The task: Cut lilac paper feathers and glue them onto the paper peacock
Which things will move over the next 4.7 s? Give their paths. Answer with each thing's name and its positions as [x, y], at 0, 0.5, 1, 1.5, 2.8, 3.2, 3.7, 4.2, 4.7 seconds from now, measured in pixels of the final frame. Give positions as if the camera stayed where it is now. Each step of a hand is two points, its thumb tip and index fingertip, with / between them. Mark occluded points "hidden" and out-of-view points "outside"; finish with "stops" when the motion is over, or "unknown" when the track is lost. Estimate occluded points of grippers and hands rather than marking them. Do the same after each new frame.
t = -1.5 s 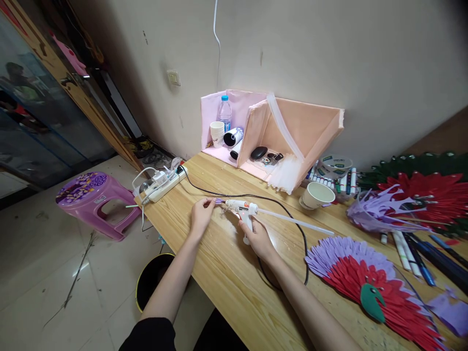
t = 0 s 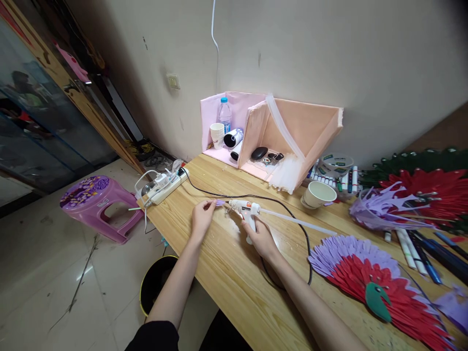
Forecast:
white hot glue gun: [244, 210] [237, 187] [243, 187] stops
lilac paper feather: [219, 203] [224, 216] [356, 242] outside outside outside outside outside outside
left hand: [216, 201]/[219, 202] [222, 214]/[222, 215] [352, 238]/[344, 237] outside outside outside outside outside outside
right hand: [244, 219]/[241, 216] [235, 194]/[235, 192] [403, 272]/[398, 259] unknown

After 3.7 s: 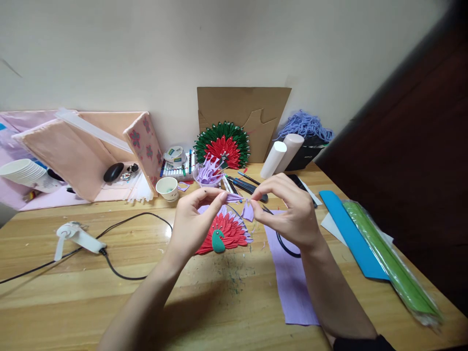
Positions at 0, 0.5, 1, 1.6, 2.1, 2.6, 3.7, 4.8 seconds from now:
white hot glue gun: [79, 237] [79, 237] [79, 237] [79, 237] [79, 237] [79, 237] [73, 247] [69, 284]
lilac paper feather: [234, 198] [236, 199] [233, 201] [228, 212] [192, 217] [144, 260] [51, 290] [41, 299]
left hand: [226, 197]/[229, 198] [229, 197]/[232, 198] [224, 193]/[228, 214] [224, 201]/[221, 213] [186, 216]/[189, 219] [130, 263]/[137, 261] [40, 294]/[60, 287] [27, 304]/[46, 295]
right hand: [255, 201]/[254, 202] [250, 202]/[249, 202] [251, 207]/[248, 208] [240, 223]/[234, 225] [231, 228]/[226, 227] [150, 267]/[157, 261] [86, 260]/[89, 249] [72, 297]/[72, 290]

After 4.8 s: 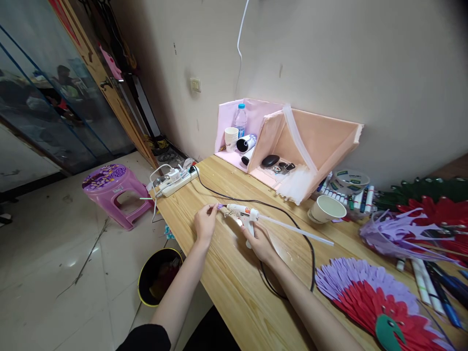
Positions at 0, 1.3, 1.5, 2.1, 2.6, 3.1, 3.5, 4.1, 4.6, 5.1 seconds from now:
white hot glue gun: [244, 215] [247, 192] [243, 190] [250, 191] stops
lilac paper feather: [219, 207] [220, 208] [228, 214] [370, 303] [448, 349] outside outside outside outside [439, 299]
red and lilac paper peacock: [380, 307] [380, 307] [380, 307] [380, 307] [380, 307] [395, 310] [383, 304] [391, 330] [371, 312] [368, 311]
left hand: [217, 205]/[219, 206] [217, 207]/[218, 210] [227, 214]/[228, 216] [360, 288]/[369, 295] [416, 313]/[426, 314] [417, 288]/[406, 276] [389, 259]/[358, 243] [392, 291]/[358, 276] [384, 288]/[361, 273] [371, 281]/[358, 268]
right hand: [242, 225]/[237, 218] [244, 199]/[243, 200] [241, 199]/[242, 196] [375, 302]/[365, 305] [459, 346]/[452, 350] outside outside outside outside [467, 309]/[457, 307]

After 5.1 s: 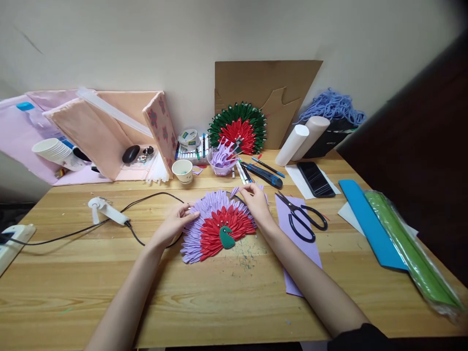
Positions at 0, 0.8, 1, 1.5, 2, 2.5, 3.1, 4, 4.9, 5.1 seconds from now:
lilac paper feather: [234, 192] [232, 195] [232, 197] [232, 198] [230, 199] stops
right hand: [240, 188]/[239, 190] [235, 192]/[233, 189] [233, 192]/[233, 193] [233, 191]/[235, 193] [233, 194]/[234, 197] [233, 197]/[235, 194] [233, 199]/[237, 200] [232, 199]/[236, 201] [231, 205]/[233, 203] [231, 202]/[234, 204]

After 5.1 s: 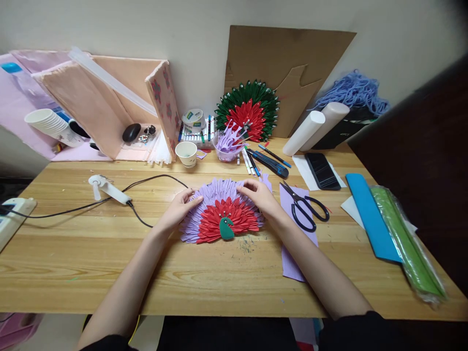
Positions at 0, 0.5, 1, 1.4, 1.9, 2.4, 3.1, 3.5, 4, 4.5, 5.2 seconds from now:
red and lilac paper peacock: [222, 213] [222, 214] [223, 214] [222, 214] [222, 214] [218, 204] [219, 195] stops
black scissors: [302, 205] [302, 205] [302, 205] [302, 205] [302, 205] [302, 205] [299, 204] [296, 200] [308, 192] [311, 193] [294, 197]
small notched lilac paper scrap: [266, 182] [266, 182] [266, 182] [266, 182] [266, 182] [266, 182] [276, 178] [285, 179] [300, 181] [301, 181] [284, 164]
left hand: [204, 197]/[207, 192] [205, 197]/[208, 193] [205, 198]/[207, 193] [204, 197]/[207, 193] [203, 198]/[207, 192] [203, 188]/[203, 188] [268, 185]/[259, 182] [268, 174]/[267, 171] [285, 180]/[281, 183] [292, 191]/[284, 186] [263, 166]/[264, 169]
right hand: [236, 188]/[238, 190] [239, 183]/[239, 189] [237, 186]/[239, 190] [238, 191]/[238, 192] [238, 187]/[238, 190] [285, 175]/[280, 175] [300, 206]/[303, 201] [305, 208]/[306, 198] [299, 187]/[301, 191] [299, 188]/[298, 193] [311, 192]/[277, 201]

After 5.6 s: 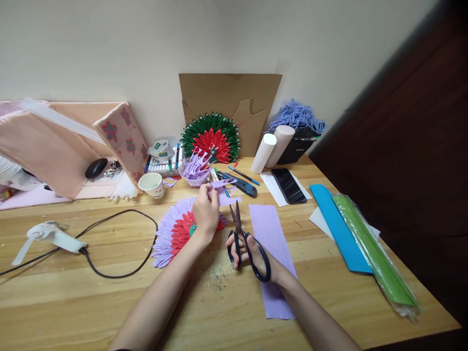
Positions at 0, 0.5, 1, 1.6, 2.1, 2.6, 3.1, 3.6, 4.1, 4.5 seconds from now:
black scissors: [242, 240] [253, 228] [268, 220] [265, 219] [250, 232] stops
small notched lilac paper scrap: [223, 188] [235, 194] [245, 201] [244, 203] [237, 200] [231, 199] [226, 196] [231, 197] stops
left hand: [214, 190]/[216, 190] [242, 199]/[235, 195] [259, 210]/[258, 214] [245, 201]/[243, 205] [242, 199]/[239, 203] [238, 199]/[234, 204] [237, 202]/[229, 194] [239, 203]/[230, 200] [240, 206]/[232, 203] [236, 202]/[228, 198]
right hand: [249, 235]/[227, 246] [258, 219]/[239, 233] [254, 216]/[253, 221] [263, 211]/[251, 223] [256, 224]/[238, 239] [250, 230]/[239, 240] [247, 230]/[240, 241] [253, 229]/[237, 241] [250, 227]/[240, 239] [246, 226]/[240, 237]

